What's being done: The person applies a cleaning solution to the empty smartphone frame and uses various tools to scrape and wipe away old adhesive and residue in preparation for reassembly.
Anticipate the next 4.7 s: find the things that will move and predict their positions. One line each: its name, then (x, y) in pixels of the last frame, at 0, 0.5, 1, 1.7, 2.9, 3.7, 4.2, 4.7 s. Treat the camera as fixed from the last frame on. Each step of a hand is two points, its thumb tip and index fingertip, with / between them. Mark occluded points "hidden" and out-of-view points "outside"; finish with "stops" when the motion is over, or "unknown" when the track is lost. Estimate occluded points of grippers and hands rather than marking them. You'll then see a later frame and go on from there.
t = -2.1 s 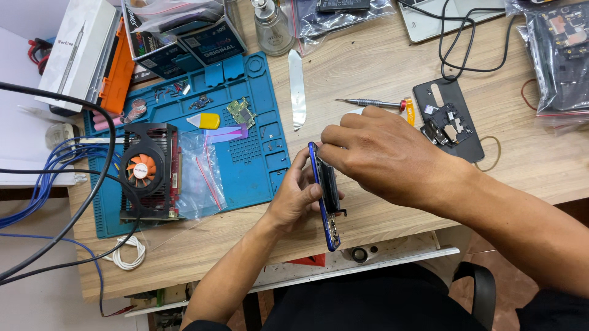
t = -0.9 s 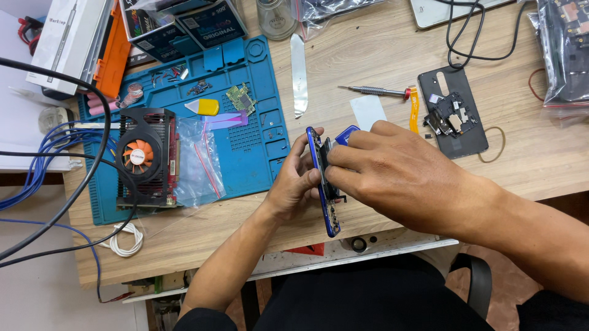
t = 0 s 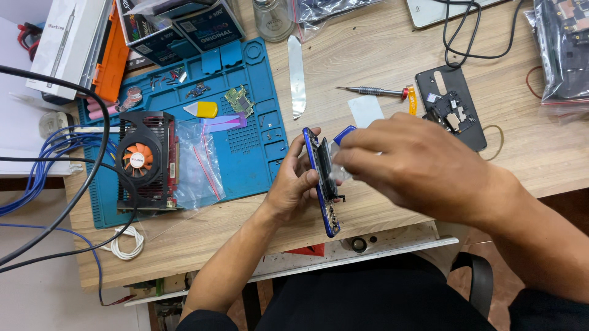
blue smartphone frame with battery: (321, 182) (318, 180) (318, 181) (330, 189) (326, 181) (332, 192) (331, 184) (324, 186)
small clear dropper bottle: (341, 172) (372, 95) (369, 64) stops
left hand: (316, 173)/(317, 129) (312, 174)/(315, 129) (312, 177)/(313, 128) (339, 194)/(318, 130) (335, 194)/(309, 119) (341, 212)/(322, 131) (340, 194)/(315, 123) (327, 178)/(315, 122)
right hand: (351, 169)/(339, 161) (374, 105)/(375, 87) (367, 71)/(376, 53) (329, 164)/(330, 158) (326, 179)/(321, 144) (333, 195)/(325, 162) (337, 187)/(319, 152) (322, 235)/(312, 142)

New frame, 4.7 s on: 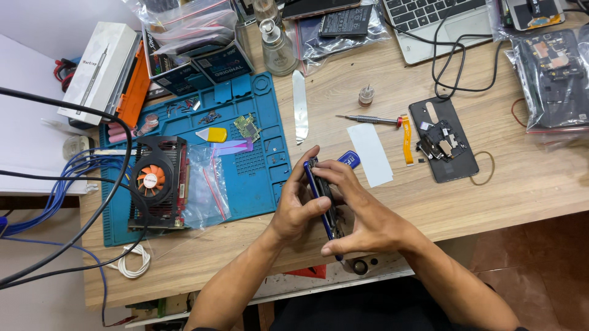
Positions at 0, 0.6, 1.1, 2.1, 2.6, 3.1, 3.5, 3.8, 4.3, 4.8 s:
blue smartphone frame with battery: (324, 208) (327, 211) (331, 213) (333, 211) (332, 213) (332, 215) (333, 218) (319, 219) (316, 231) (316, 194)
left hand: (326, 200)/(316, 149) (337, 228)/(320, 152) (346, 228)/(320, 157) (344, 219)/(319, 160) (342, 220)/(316, 164) (343, 225)/(314, 167) (340, 220)/(327, 162) (320, 219)/(337, 164) (325, 225)/(344, 178) (270, 157)/(330, 169)
right hand: (321, 255)/(312, 167) (337, 196)/(322, 166) (322, 189)/(322, 177) (325, 179)/(323, 176) (325, 180)/(325, 180) (325, 182)/(327, 182) (332, 190)/(330, 185) (346, 207)/(336, 184) (329, 219)/(339, 217) (337, 201)/(348, 197)

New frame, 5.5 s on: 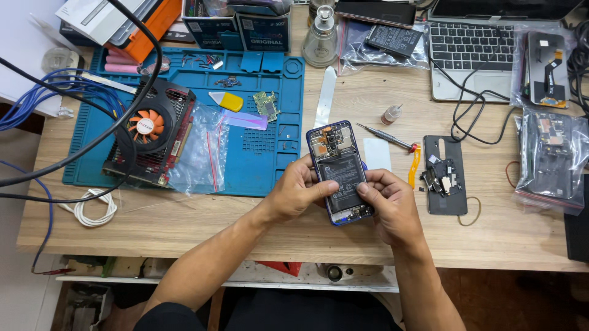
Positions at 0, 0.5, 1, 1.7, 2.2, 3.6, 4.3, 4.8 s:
blue smartphone frame with battery: (340, 173) (341, 167) (309, 166) (300, 164) (294, 162) (315, 140) (315, 143) (318, 148)
blue-handled pry tool: (364, 166) (364, 166) (364, 166) (364, 166) (357, 173) (360, 142) (359, 144) (354, 146)
left hand: (343, 183)/(340, 165) (329, 178)/(341, 154) (284, 144)/(323, 142) (282, 140)/(310, 138) (277, 135)/(308, 143) (323, 120)/(309, 114) (326, 126)/(310, 117) (332, 132)/(317, 118)
right hand: (361, 183)/(359, 176) (363, 178)/(357, 169) (320, 197)/(334, 166) (386, 146)/(388, 158) (357, 182)/(354, 173) (345, 137)/(348, 126) (345, 141)/(345, 138) (350, 144)/(350, 149)

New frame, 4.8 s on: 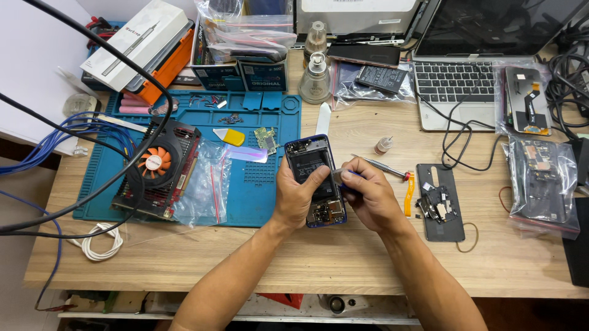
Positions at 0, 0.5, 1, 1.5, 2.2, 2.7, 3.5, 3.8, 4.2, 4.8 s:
blue smartphone frame with battery: (315, 180) (317, 181) (325, 192) (324, 186) (325, 195) (326, 188) (323, 189) stops
blue-handled pry tool: (350, 177) (356, 175) (353, 185) (359, 175) (356, 189) (369, 177) (364, 181) (362, 183) (365, 184) (366, 187)
left hand: (327, 166)/(313, 153) (327, 168)/(313, 158) (339, 178)/(327, 163) (340, 174)/(326, 162) (344, 188)/(331, 169) (347, 182)/(332, 164) (345, 188)/(328, 169) (347, 199)/(327, 172) (344, 191)/(323, 168) (345, 196)/(323, 177)
right hand: (345, 175)/(346, 180) (344, 168)/(347, 170) (350, 173)/(354, 180) (348, 166)/(352, 171) (351, 173)/(358, 183) (355, 171)/(357, 176) (353, 175)/(352, 180) (355, 180)/(355, 185) (352, 178)/(352, 180) (357, 184)/(356, 185)

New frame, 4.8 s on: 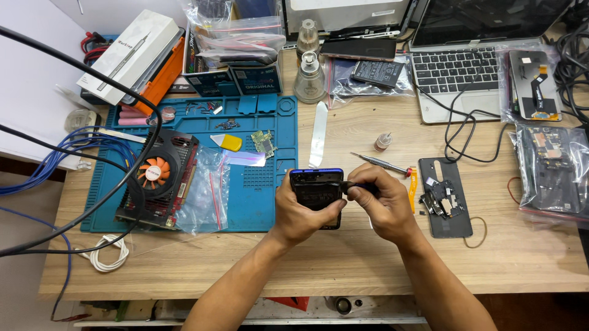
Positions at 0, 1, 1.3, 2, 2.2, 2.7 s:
left hand: (341, 199)/(318, 181) (337, 192)/(315, 172) (337, 197)/(317, 173) (336, 192)/(315, 171) (339, 191)/(316, 171) (335, 185)/(311, 164)
right hand: (352, 186)/(351, 186) (347, 179)/(347, 177) (345, 185)/(346, 190) (342, 178)/(342, 179) (344, 183)/(344, 184) (344, 185)/(343, 187)

